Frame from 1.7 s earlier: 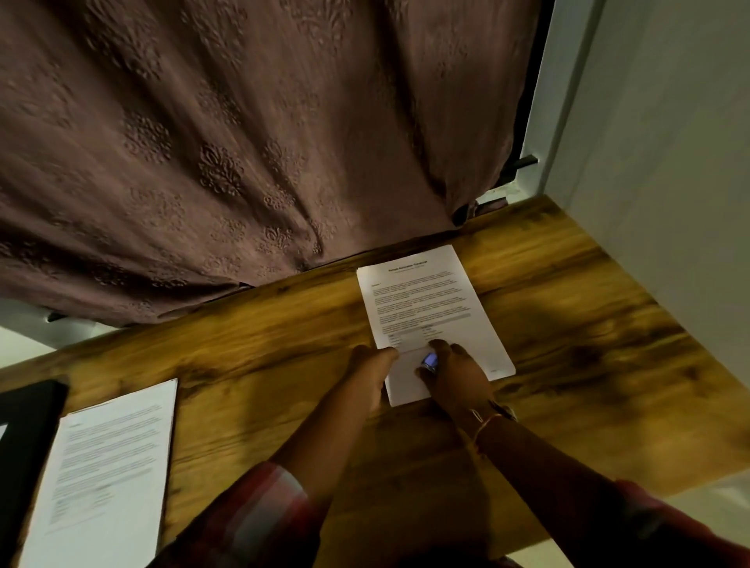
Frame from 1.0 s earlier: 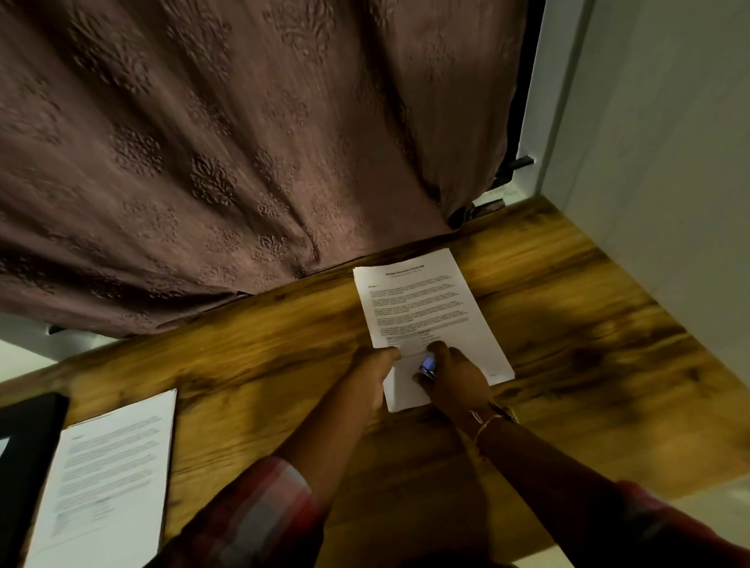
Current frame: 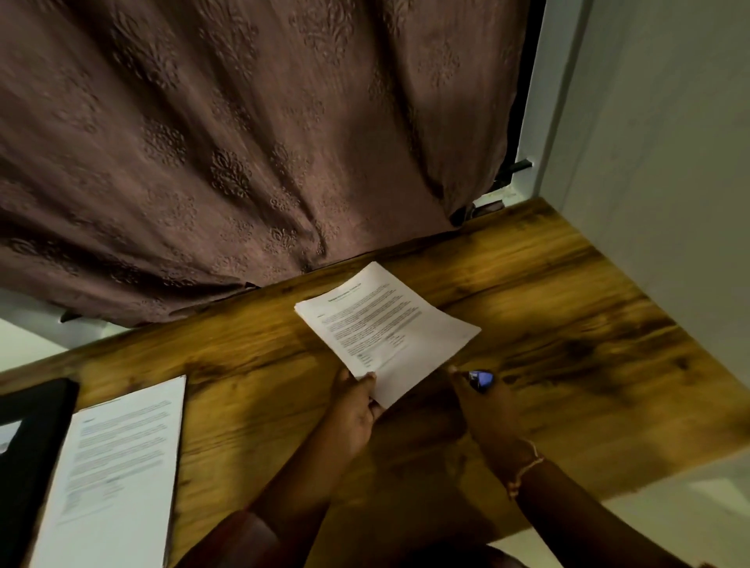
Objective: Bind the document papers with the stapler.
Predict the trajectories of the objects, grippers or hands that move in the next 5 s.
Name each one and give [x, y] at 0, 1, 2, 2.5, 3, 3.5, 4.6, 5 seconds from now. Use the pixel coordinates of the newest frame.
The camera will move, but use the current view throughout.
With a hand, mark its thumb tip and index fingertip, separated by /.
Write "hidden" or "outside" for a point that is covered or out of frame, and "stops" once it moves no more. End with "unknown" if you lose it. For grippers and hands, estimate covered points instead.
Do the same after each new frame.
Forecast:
printed document sheets: [384, 331] [385, 380] [375, 353] [369, 347] [352, 329] [354, 347] [354, 339] [353, 337]
small blue stapler: [479, 379] [482, 375] [483, 365] [480, 343] [410, 427] [403, 432] [395, 449] [403, 446]
left hand: [377, 375]/[368, 359] [317, 392]/[314, 377] [306, 398]/[299, 378] [301, 406]/[303, 390] [328, 401]/[324, 385] [353, 406]/[344, 389] [358, 418]/[351, 398] [358, 422]/[351, 401]
right hand: [451, 372]/[457, 391] [459, 374]/[463, 368] [457, 361]/[462, 349] [454, 345]/[458, 332] [376, 417]/[380, 427] [371, 426]/[375, 416] [393, 425]/[374, 423] [402, 423]/[383, 417]

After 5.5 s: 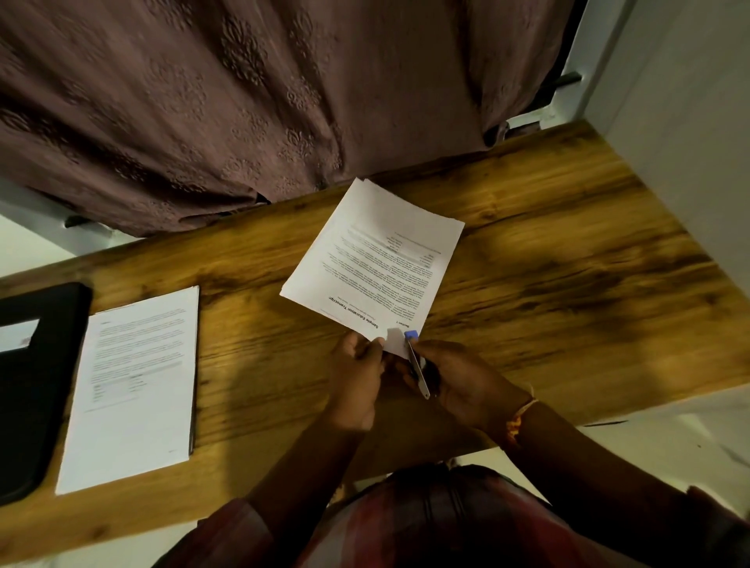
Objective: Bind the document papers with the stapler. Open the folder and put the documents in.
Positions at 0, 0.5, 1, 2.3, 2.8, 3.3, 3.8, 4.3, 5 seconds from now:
printed document sheets: [380, 261] [377, 273] [373, 275] [355, 272] [272, 290] [164, 323] [219, 369] [219, 376] [225, 383]
small blue stapler: [417, 361] [415, 365] [411, 364] [412, 318] [308, 238] [159, 258] [180, 332] [173, 334] [44, 270]
left hand: [382, 340]/[377, 324] [381, 344]/[375, 328] [378, 344]/[372, 328] [343, 340]/[338, 339] [145, 274]/[160, 264] outside [65, 380]/[56, 368] [69, 382]/[67, 364] [59, 354]/[45, 340]
right hand: [410, 340]/[399, 341] [407, 346]/[396, 348] [403, 349]/[393, 349] [402, 322]/[411, 298] [272, 243]/[282, 235] [122, 280]/[115, 271] [159, 347]/[167, 343] [162, 345]/[169, 336] [44, 271]/[51, 260]

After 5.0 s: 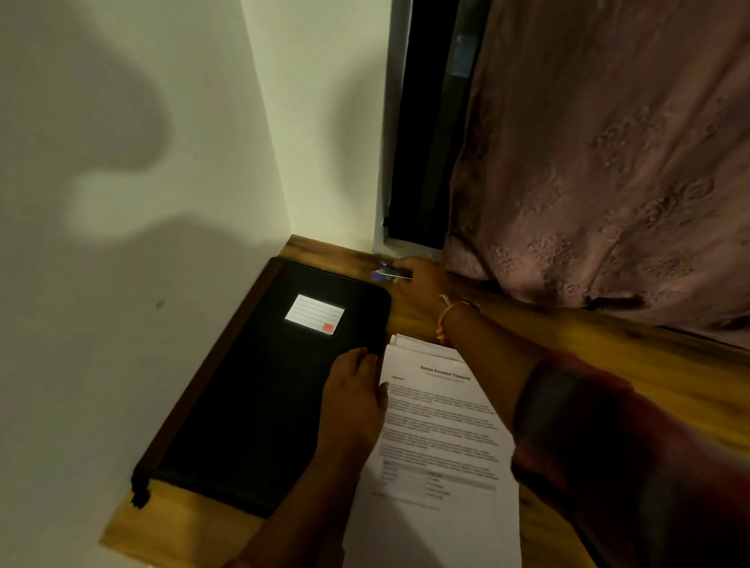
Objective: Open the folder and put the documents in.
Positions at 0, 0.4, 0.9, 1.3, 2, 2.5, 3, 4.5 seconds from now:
small blue stapler: [390, 273] [370, 272] [374, 278] stops
black zip folder: [275, 381] [275, 381] [275, 381] [265, 363] [490, 390] outside outside outside
left hand: [387, 377]/[370, 348] [374, 414]/[351, 374] [375, 414]/[358, 385] [348, 381]/[347, 345] [432, 454]/[382, 389] outside outside outside
right hand: [395, 276]/[395, 265] [381, 282]/[374, 269] [393, 281]/[394, 294] [350, 298]/[351, 297] [624, 307]/[596, 304] outside outside outside

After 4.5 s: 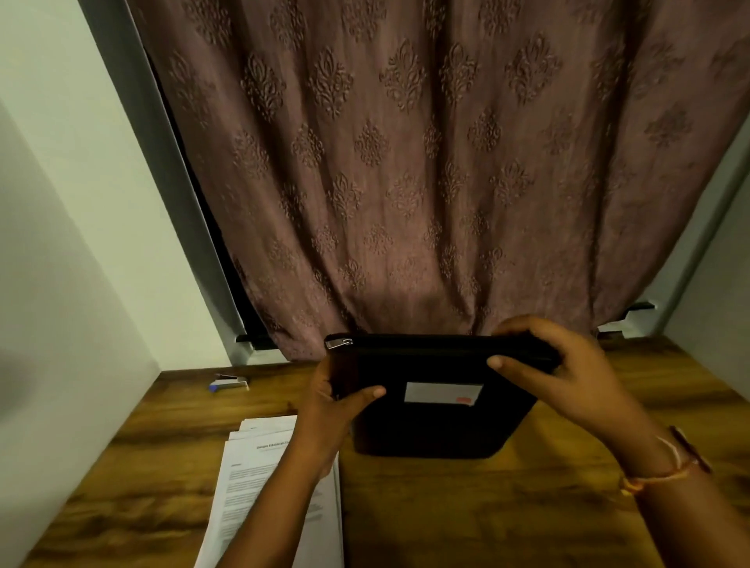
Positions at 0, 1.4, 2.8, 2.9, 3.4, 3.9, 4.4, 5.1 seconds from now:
black zip folder: [434, 396] [429, 389] [446, 377] [446, 374] [468, 379] [472, 413] [480, 416] [516, 441]
left hand: [382, 390]/[359, 351] [378, 353]/[364, 326] [505, 340]/[507, 313] [502, 339]/[504, 319] [467, 317]/[472, 300] [414, 359]/[399, 302] [498, 408]/[524, 372] [517, 425]/[527, 401]
right hand: [488, 355]/[491, 336] [426, 293]/[437, 306] [537, 345]/[532, 357] [532, 361]/[525, 373] [543, 417]/[540, 429] [561, 386]/[557, 384] [563, 386]/[562, 388] [580, 423]/[599, 424]

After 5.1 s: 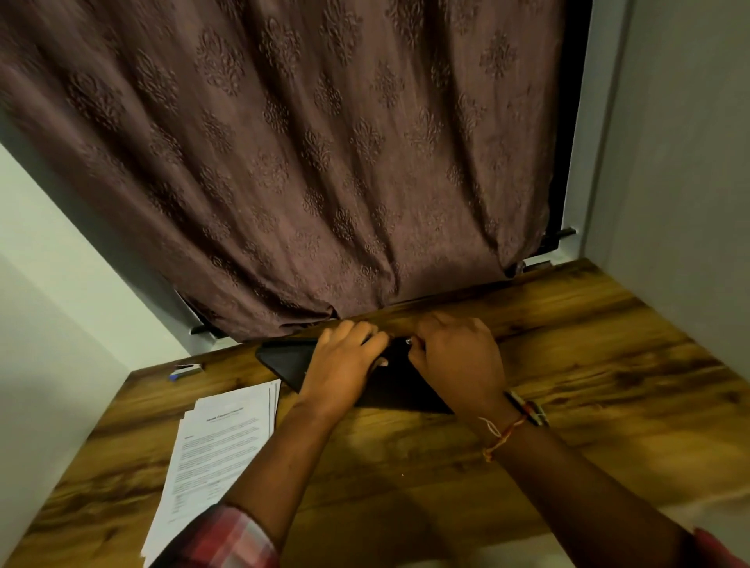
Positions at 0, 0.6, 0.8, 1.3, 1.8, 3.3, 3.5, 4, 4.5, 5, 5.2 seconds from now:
black zip folder: [381, 375] [384, 364] [377, 364] [379, 359] [375, 360] [377, 404] [370, 411] [360, 417] [360, 415] [350, 412] [335, 411]
left hand: [381, 362]/[382, 340] [366, 343]/[372, 317] [418, 362]/[423, 326] [406, 359]/[423, 330] [406, 371]/[421, 333] [237, 460]/[254, 420] [226, 476]/[247, 436] [253, 476]/[254, 466] [281, 446]/[268, 454] [290, 409]/[289, 397] [358, 385]/[353, 365]
right hand: [416, 350]/[426, 348] [472, 321]/[478, 335] [471, 320]/[475, 333] [491, 360]/[490, 369] [490, 408]/[493, 408] [508, 426]/[519, 434] [499, 430]/[508, 440] [417, 420]/[428, 400] [350, 447]/[363, 413] [346, 423]/[364, 408] [363, 364]/[356, 381]

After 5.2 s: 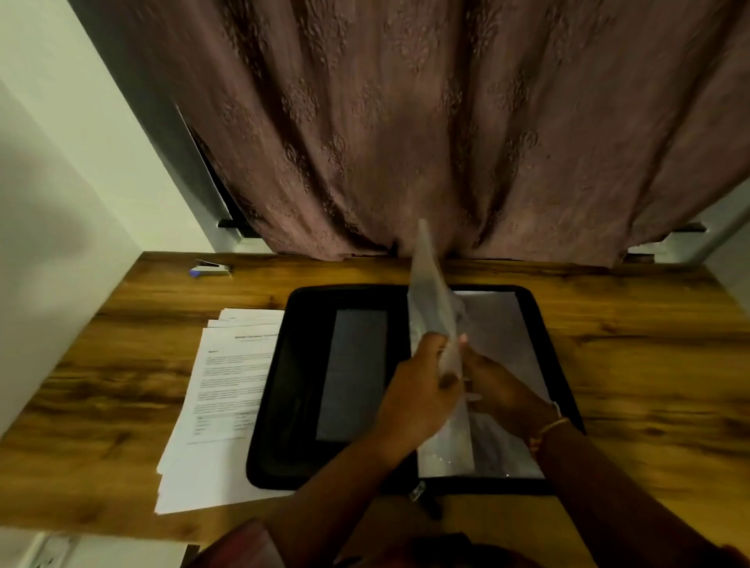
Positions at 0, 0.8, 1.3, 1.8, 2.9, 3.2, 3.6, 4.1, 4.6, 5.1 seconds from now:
printed document sheets: [230, 398] [230, 398] [230, 398] [230, 398] [242, 403] [248, 397] [250, 395] [243, 392] [248, 390] [239, 394]
stack of printed papers: [251, 315] [251, 315] [251, 315] [251, 315] [251, 315] [242, 311] [248, 312] [235, 478] [244, 472] [232, 473]
black zip folder: [410, 386] [445, 386] [429, 391] [431, 378] [381, 354] [368, 356] stops
left hand: [455, 370]/[450, 343] [533, 486]/[522, 417] [499, 498]/[511, 441] [462, 523]/[481, 487] [235, 412]/[170, 409] [231, 404]/[194, 404] [233, 410]/[216, 396] [230, 408]/[219, 394] [232, 404]/[214, 381] [222, 409]/[223, 387]
right hand: [455, 341]/[438, 356] [521, 323]/[527, 283] [510, 359]/[506, 337] [511, 383]/[521, 363] [431, 395]/[460, 356] [427, 392]/[461, 356] [429, 392]/[463, 353] [413, 398]/[451, 364] [413, 400]/[449, 365] [408, 401]/[446, 360]

